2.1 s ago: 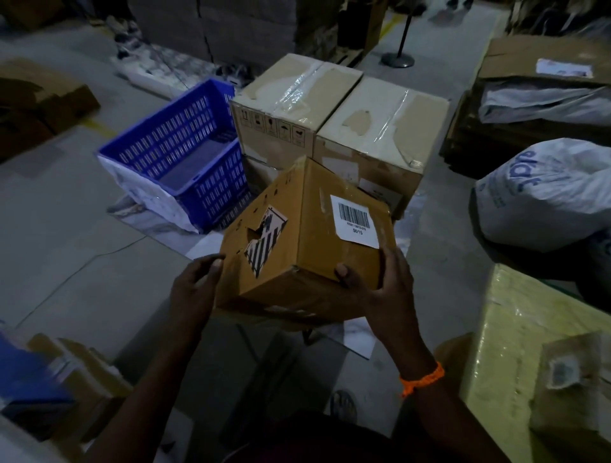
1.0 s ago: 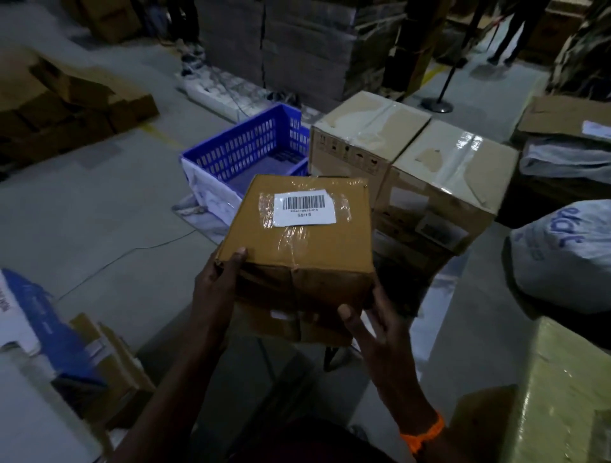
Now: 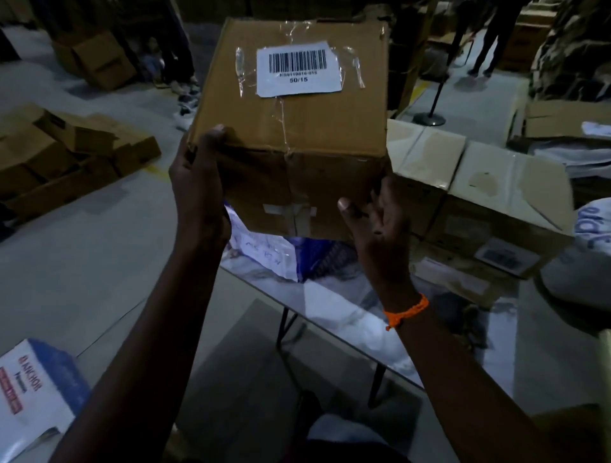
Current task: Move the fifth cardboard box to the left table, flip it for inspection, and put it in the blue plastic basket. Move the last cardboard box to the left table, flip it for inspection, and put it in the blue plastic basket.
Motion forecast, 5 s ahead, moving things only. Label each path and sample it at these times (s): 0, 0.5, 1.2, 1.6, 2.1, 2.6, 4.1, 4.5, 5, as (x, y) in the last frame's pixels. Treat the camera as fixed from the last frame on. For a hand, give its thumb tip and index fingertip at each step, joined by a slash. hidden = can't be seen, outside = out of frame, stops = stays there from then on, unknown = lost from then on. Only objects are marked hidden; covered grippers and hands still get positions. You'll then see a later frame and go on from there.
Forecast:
brown cardboard box with barcode label: (294, 124) (281, 112) (315, 147) (317, 149) (314, 147) (308, 153) stops
left hand: (221, 132)/(219, 124) (224, 101)/(225, 97) (264, 126)/(271, 125) (271, 121)/(279, 119) (265, 135)/(261, 119) (311, 223)/(322, 206) outside outside outside
right hand: (344, 198)/(377, 162) (300, 157)/(328, 134) (306, 170)/(342, 154) (314, 169)/(341, 154) (297, 179)/(331, 169) (324, 244)/(354, 231) outside outside outside

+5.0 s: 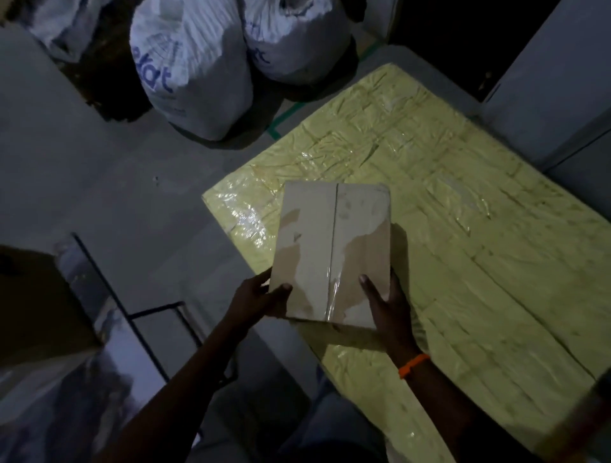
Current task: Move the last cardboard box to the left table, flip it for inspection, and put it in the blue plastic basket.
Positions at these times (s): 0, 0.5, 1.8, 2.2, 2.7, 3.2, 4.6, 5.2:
light tan PICO cardboard box: (332, 255) (207, 362) outside outside outside outside outside outside
left hand: (292, 283)/(282, 266) outside outside outside outside outside outside outside
right hand: (361, 279)/(379, 261) outside/(217, 415) outside outside outside outside outside outside

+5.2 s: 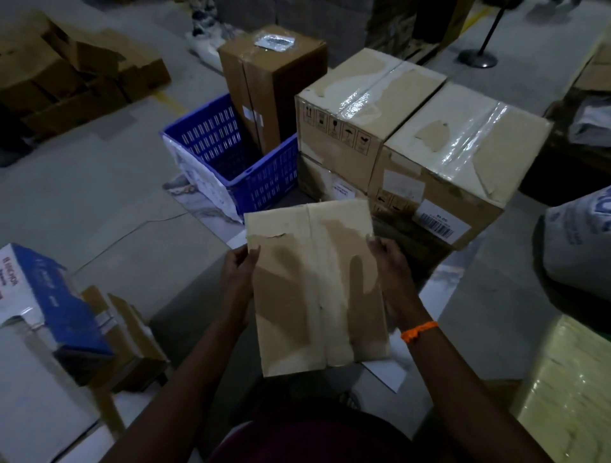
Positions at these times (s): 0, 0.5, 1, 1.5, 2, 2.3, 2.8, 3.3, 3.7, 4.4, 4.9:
light tan PICO cardboard box: (317, 286) (342, 277) (346, 284) (295, 264) (258, 258) (295, 271) (333, 286) (317, 275) (326, 294) (328, 298) (341, 292)
left hand: (255, 244)/(257, 245) (262, 275)/(272, 275) (288, 287)/(293, 267) (277, 295)/(267, 242) (162, 257)/(182, 244) (218, 258)/(221, 248) (270, 275)/(269, 265) (245, 243)/(251, 240) (251, 288)/(253, 298) (286, 257)/(281, 256) (244, 245)/(262, 253)
right hand: (371, 236)/(364, 242) (423, 295)/(410, 288) (419, 319)/(406, 307) (365, 294)/(367, 282) (329, 295)/(332, 282) (363, 280)/(374, 260) (397, 295)/(407, 279) (400, 257)/(399, 254) (402, 320)/(398, 321) (381, 276)/(386, 270) (449, 294)/(429, 290)

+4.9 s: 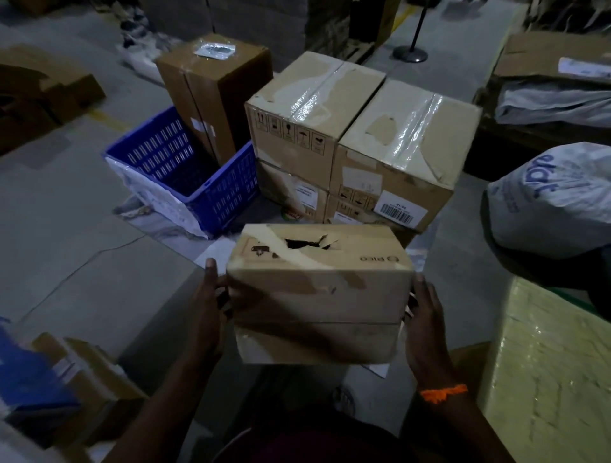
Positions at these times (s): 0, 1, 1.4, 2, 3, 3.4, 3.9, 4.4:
light tan PICO cardboard box: (319, 291) (327, 278) (324, 275) (312, 259) (320, 275) (200, 212) (32, 65) (122, 76)
left hand: (213, 261)/(233, 266) (250, 281)/(264, 289) (253, 274)/(265, 283) (299, 252)/(295, 220) (279, 265)/(257, 250) (112, 216)/(100, 190) outside (67, 44)/(55, 34)
right hand: (418, 276)/(400, 275) (335, 289)/(344, 263) (362, 253)/(391, 227) (393, 286)/(407, 273) (330, 350)/(389, 283) (216, 299)/(282, 237) (72, 147)/(136, 84) (132, 111)/(179, 84)

